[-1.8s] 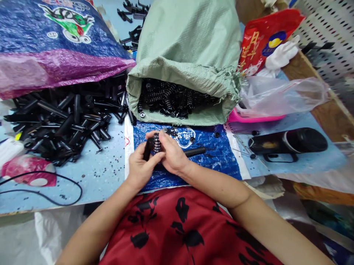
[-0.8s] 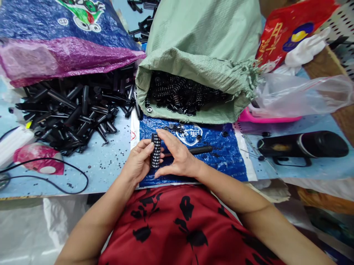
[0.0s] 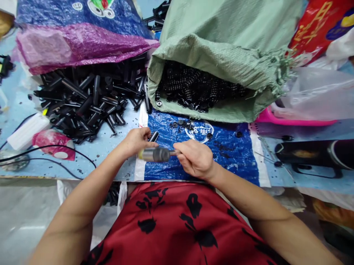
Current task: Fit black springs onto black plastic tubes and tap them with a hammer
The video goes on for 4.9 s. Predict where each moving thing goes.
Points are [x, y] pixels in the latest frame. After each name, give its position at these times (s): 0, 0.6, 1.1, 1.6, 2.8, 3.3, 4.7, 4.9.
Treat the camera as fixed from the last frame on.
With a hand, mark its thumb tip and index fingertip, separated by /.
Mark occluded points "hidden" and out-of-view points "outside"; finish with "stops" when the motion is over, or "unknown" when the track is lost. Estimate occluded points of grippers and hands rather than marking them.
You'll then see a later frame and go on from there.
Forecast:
small metal hammer with black grip: [170, 153] [166, 152] [180, 149] [180, 149] [180, 149] [169, 152] [164, 152] [176, 147]
black ribbed spring: hidden hidden [213, 88] [211, 120] [166, 145] [152, 133] hidden hidden
black plastic tube: hidden hidden hidden [108, 137] [162, 138] [148, 136] hidden hidden
left hand: [157, 146]/[147, 142] [122, 142]/[114, 140] [115, 136]/[106, 142] [118, 133]/[111, 133] [162, 133]/[164, 140] [155, 140]/[151, 137] [107, 124]/[99, 125] [111, 125]/[104, 125]
right hand: [174, 154]/[169, 148] [172, 152]/[174, 147] [210, 91]/[217, 87] [224, 106]/[208, 107] [163, 165]/[172, 131] [172, 157]/[172, 143] [170, 149]/[171, 147] [202, 115]/[195, 116]

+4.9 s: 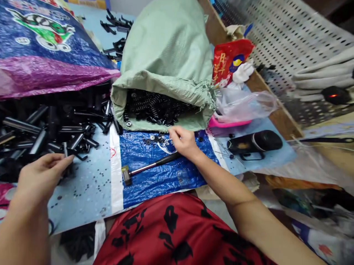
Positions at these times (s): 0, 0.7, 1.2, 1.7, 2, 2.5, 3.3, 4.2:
small metal hammer with black grip: [150, 166] [150, 166] [150, 166] [150, 166] [150, 166] [146, 172] [134, 189] [150, 173]
black ribbed spring: hidden [161, 122] [150, 158] [137, 169] [136, 169] [120, 157] hidden hidden
black plastic tube: [67, 158] [100, 173] [130, 162] [130, 164] [133, 161] [116, 160] [121, 170] hidden
left hand: [76, 158]/[66, 159] [106, 159]/[98, 160] [141, 162]/[136, 161] [132, 162]/[136, 165] [131, 162]/[134, 159] [125, 164]/[120, 159] [130, 172]/[119, 170] [93, 176]/[87, 179]
right hand: [168, 131]/[163, 133] [158, 126]/[155, 121] [150, 140]/[138, 148] [139, 188]/[135, 151] [136, 189]/[134, 157] [151, 172]/[149, 163] [142, 188]/[141, 185] [182, 122]/[177, 116]

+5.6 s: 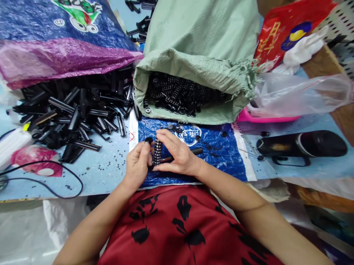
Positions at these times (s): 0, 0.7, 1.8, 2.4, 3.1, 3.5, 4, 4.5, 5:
black ribbed spring: [157, 152] [159, 160] hidden hidden hidden hidden hidden hidden hidden
black plastic tube: [149, 145] [155, 153] [145, 148] hidden hidden hidden hidden hidden hidden
left hand: [151, 144]/[155, 149] [158, 148]/[158, 150] [149, 156]/[140, 152] [100, 172]/[100, 169] [136, 147]/[134, 152] [140, 147]/[134, 152] [138, 150]/[133, 150] [132, 149]/[130, 151] [131, 148]/[129, 143]
right hand: [157, 171]/[159, 136] [157, 182]/[156, 147] [170, 164]/[164, 159] [166, 163]/[169, 156] [165, 96]/[164, 98] [167, 95]/[167, 99] [201, 132]/[204, 134] [200, 106]/[196, 106] [184, 103]/[185, 96]

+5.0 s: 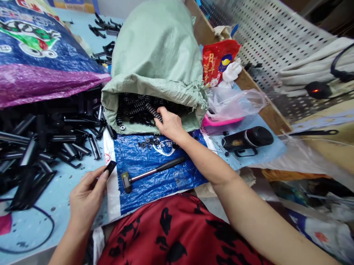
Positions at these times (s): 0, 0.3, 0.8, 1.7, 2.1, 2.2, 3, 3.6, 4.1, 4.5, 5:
small metal hammer with black grip: [153, 172] [153, 172] [153, 172] [153, 172] [149, 176] [152, 168] [142, 183] [147, 176] stops
black ribbed spring: [155, 114] [156, 146] [144, 159] [137, 176] hidden hidden hidden hidden hidden hidden hidden
black plastic tube: [108, 170] [106, 172] [132, 167] [132, 173] [116, 172] [117, 174] [98, 207] hidden hidden hidden hidden
black ribbed spring: hidden hidden hidden hidden hidden hidden hidden hidden hidden [146, 130] [148, 157]
black plastic tube: hidden hidden hidden hidden hidden hidden hidden hidden [71, 182] [91, 178] [115, 173]
left hand: [107, 174]/[104, 168] [106, 173]/[99, 171] [147, 168]/[139, 163] [133, 169]/[134, 163] [123, 173]/[119, 170] [124, 176]/[118, 174] [104, 210]/[94, 214] [67, 190]/[53, 198] [75, 182]/[74, 188] [96, 167]/[90, 165] [120, 163]/[122, 165]
right hand: [156, 119]/[156, 113] [161, 132]/[157, 139] [147, 146]/[134, 155] [136, 193]/[130, 163] [153, 175]/[151, 171] [157, 172]/[153, 170] [150, 184]/[144, 180] [155, 129]/[152, 131] [137, 120]/[139, 117] [146, 136]/[143, 131] [145, 139]/[136, 149]

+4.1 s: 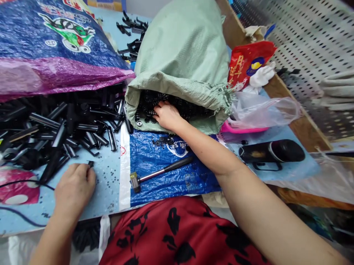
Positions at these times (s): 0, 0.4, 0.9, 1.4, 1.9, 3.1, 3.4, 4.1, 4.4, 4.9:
small metal hammer with black grip: [161, 172] [161, 172] [161, 172] [161, 172] [161, 172] [155, 183] [161, 178] [162, 170] stops
black ribbed spring: hidden [165, 127] [165, 154] [150, 161] [152, 167] hidden hidden hidden hidden hidden
black plastic tube: [90, 166] [108, 166] [131, 165] [141, 160] [147, 165] [134, 166] [109, 192] hidden hidden hidden
black ribbed spring: hidden hidden hidden hidden hidden hidden hidden hidden [159, 104] [163, 150]
black plastic tube: hidden hidden hidden hidden hidden hidden hidden [109, 134] [104, 154] [116, 147]
left hand: [93, 167]/[91, 173] [114, 156]/[108, 154] [137, 156]/[137, 158] [154, 162]/[148, 163] [149, 158]/[150, 156] [143, 168]/[132, 165] [116, 195]/[106, 194] [109, 139]/[108, 143] [104, 156]/[103, 153] [134, 156]/[129, 153]
right hand: [154, 116]/[155, 114] [165, 132]/[160, 128] [165, 136]/[153, 144] [151, 184]/[150, 146] [149, 188]/[156, 155] [161, 183]/[155, 178] [166, 178]/[161, 175] [160, 110]/[166, 105] [158, 114]/[163, 102] [161, 163]/[166, 156]

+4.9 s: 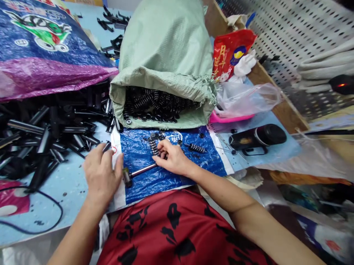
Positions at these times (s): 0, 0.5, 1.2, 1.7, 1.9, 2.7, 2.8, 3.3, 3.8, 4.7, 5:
small metal hammer with black grip: [149, 168] [149, 168] [149, 168] [155, 166] [157, 171] stops
black ribbed spring: [154, 146] [139, 161] [145, 163] [136, 154] [135, 154] stops
black plastic tube: [106, 147] [102, 153] stops
black ribbed spring: [196, 148] [196, 148] [196, 148] [196, 148] [196, 148] [152, 159] [146, 160] [110, 169] [145, 169] [140, 170] [143, 169]
left hand: [126, 155]/[120, 152] [139, 145]/[138, 142] [150, 154]/[151, 154] [140, 147]/[137, 139] unknown
right hand: [153, 159]/[157, 152] [144, 121]/[143, 124] [151, 146]/[149, 144] [157, 170]/[155, 160] [181, 164]/[178, 156] [159, 184]/[155, 177] [156, 187]/[152, 172] [153, 140]/[146, 138] [156, 149]/[157, 150] [151, 143]/[149, 144] [151, 151]/[148, 149]

